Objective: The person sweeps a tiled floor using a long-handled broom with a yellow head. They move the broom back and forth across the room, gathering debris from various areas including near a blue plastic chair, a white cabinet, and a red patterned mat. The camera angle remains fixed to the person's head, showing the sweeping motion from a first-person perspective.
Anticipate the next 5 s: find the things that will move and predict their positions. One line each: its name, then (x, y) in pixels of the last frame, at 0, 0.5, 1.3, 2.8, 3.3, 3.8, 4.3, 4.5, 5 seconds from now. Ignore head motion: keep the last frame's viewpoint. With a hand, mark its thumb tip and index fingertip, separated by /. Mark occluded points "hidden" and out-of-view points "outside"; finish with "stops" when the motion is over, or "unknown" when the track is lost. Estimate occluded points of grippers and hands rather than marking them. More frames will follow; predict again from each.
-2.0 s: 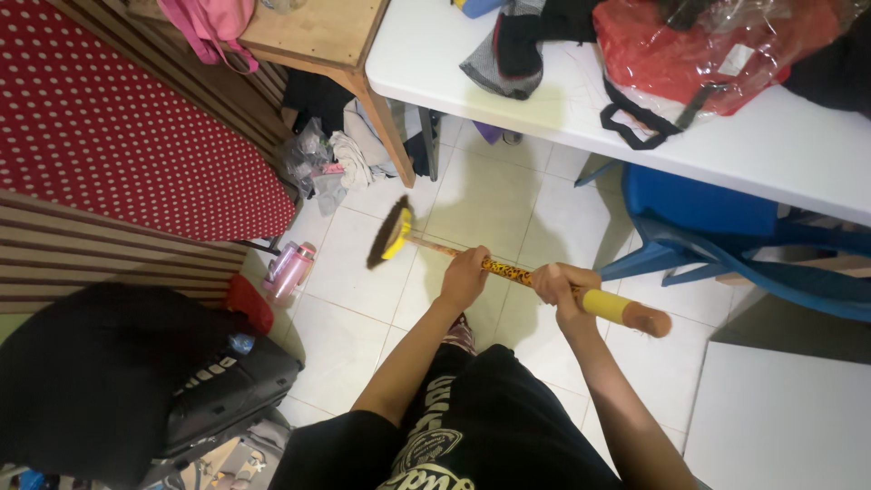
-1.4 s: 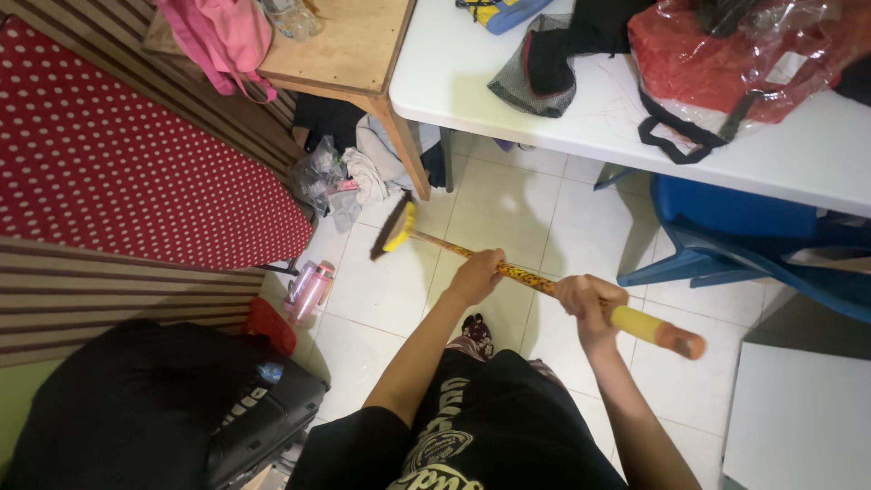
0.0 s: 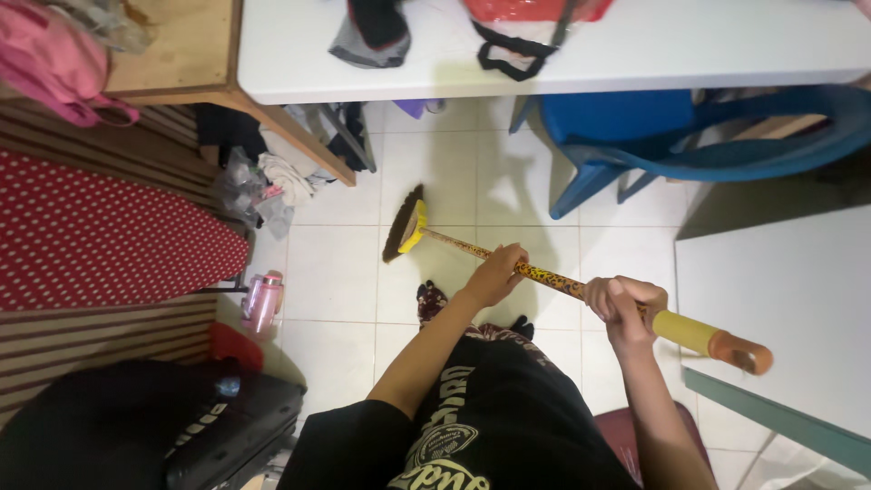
long-handled broom with yellow head: (531, 272) (626, 292) (640, 298) (554, 276) (540, 246) (551, 270) (530, 269) (532, 291) (497, 402)
left hand: (523, 276)/(524, 261) (610, 293)/(608, 281) (619, 299)/(619, 284) (542, 278)/(549, 269) (530, 251)/(536, 243) (540, 273)/(548, 264) (519, 272)/(527, 263) (520, 292)/(528, 283) (498, 387)/(504, 376)
right hand: (618, 282)/(623, 320) (801, 349)/(789, 384) (802, 376)/(770, 395) (626, 362)/(592, 371) (589, 310)/(558, 328) (617, 369)/(579, 378) (571, 333)/(540, 350) (575, 366)/(545, 385) outside

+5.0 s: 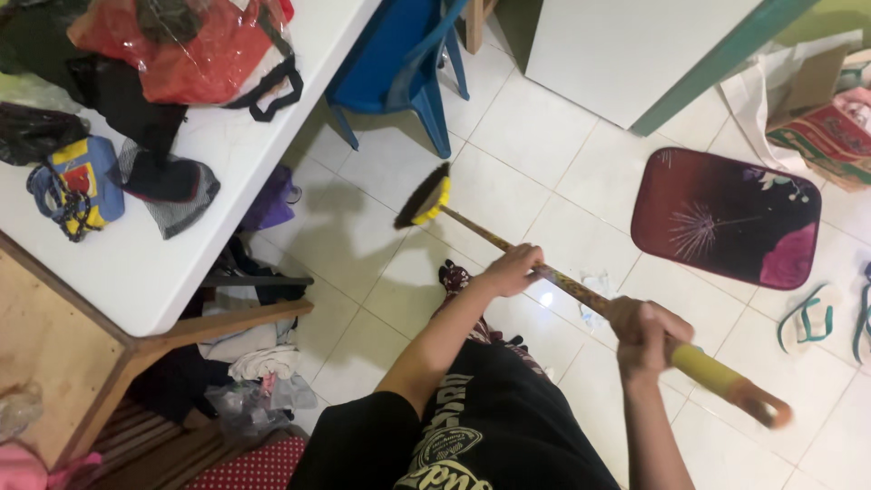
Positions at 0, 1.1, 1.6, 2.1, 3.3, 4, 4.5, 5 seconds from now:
long-handled broom with yellow head: (548, 274) (601, 347) (566, 304) (589, 294) (621, 306) (643, 269) (593, 215) (651, 296)
left hand: (544, 272)/(539, 262) (591, 336)/(581, 324) (553, 296)/(551, 284) (578, 293)/(578, 280) (601, 295)/(598, 281) (624, 280)/(624, 262) (579, 225)/(580, 211) (628, 302)/(632, 284)
right hand: (647, 309)/(641, 342) (740, 425)/(730, 452) (704, 377)/(703, 405) (715, 364)/(706, 399) (794, 395)/(770, 427) (817, 332)/(779, 370) (709, 264)/(690, 299) (823, 389)/(794, 421)

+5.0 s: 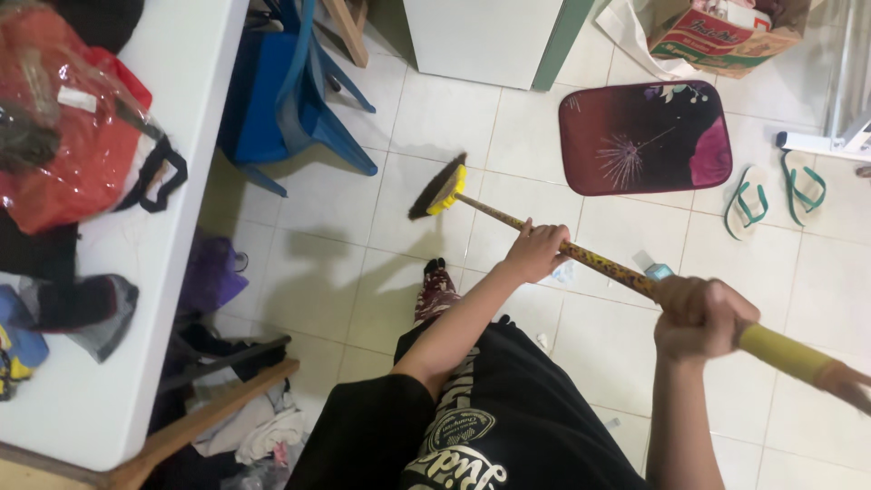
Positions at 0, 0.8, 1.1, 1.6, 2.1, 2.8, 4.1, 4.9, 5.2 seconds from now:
long-handled broom with yellow head: (572, 250) (551, 280) (567, 290) (502, 302) (532, 370) (521, 409) (651, 322) (507, 256) (515, 258)
left hand: (566, 258)/(562, 240) (543, 275)/(531, 267) (552, 288)/(546, 276) (496, 293)/(488, 285) (532, 351)/(524, 337) (518, 383)/(509, 371) (623, 303)/(612, 293) (500, 252)/(490, 240) (516, 258)/(507, 245)
right hand: (716, 291)/(707, 326) (682, 293)/(681, 322) (737, 305)/(725, 337) (605, 320)/(615, 347) (703, 443)/(701, 467) (638, 468)/outside (837, 381)/(826, 405) (635, 289)/(622, 305) (637, 291)/(628, 320)

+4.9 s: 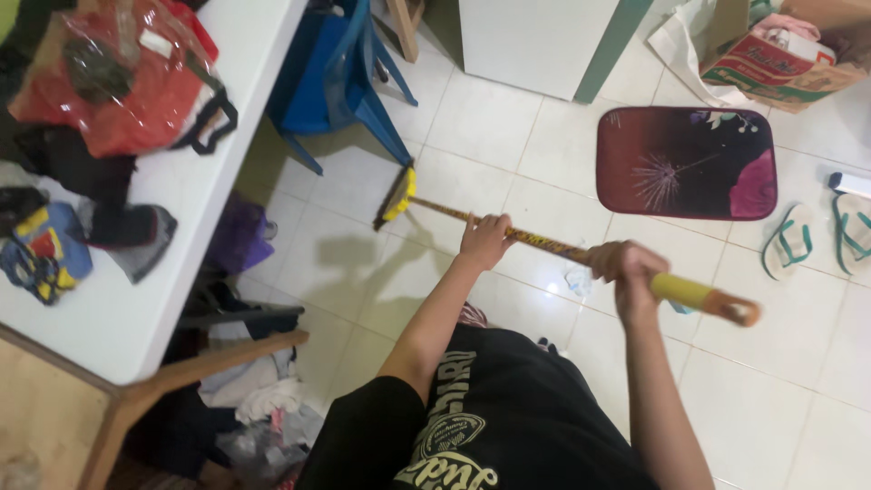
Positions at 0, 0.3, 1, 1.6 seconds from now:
long-handled broom with yellow head: (519, 234) (526, 237) (466, 203) (406, 137)
left hand: (515, 240)/(507, 227) (530, 246)/(522, 232) (476, 218)/(471, 205) (427, 158)/(421, 150)
right hand: (636, 257)/(623, 280) (637, 259)/(626, 293) (553, 209)/(542, 245) (434, 63)/(453, 108)

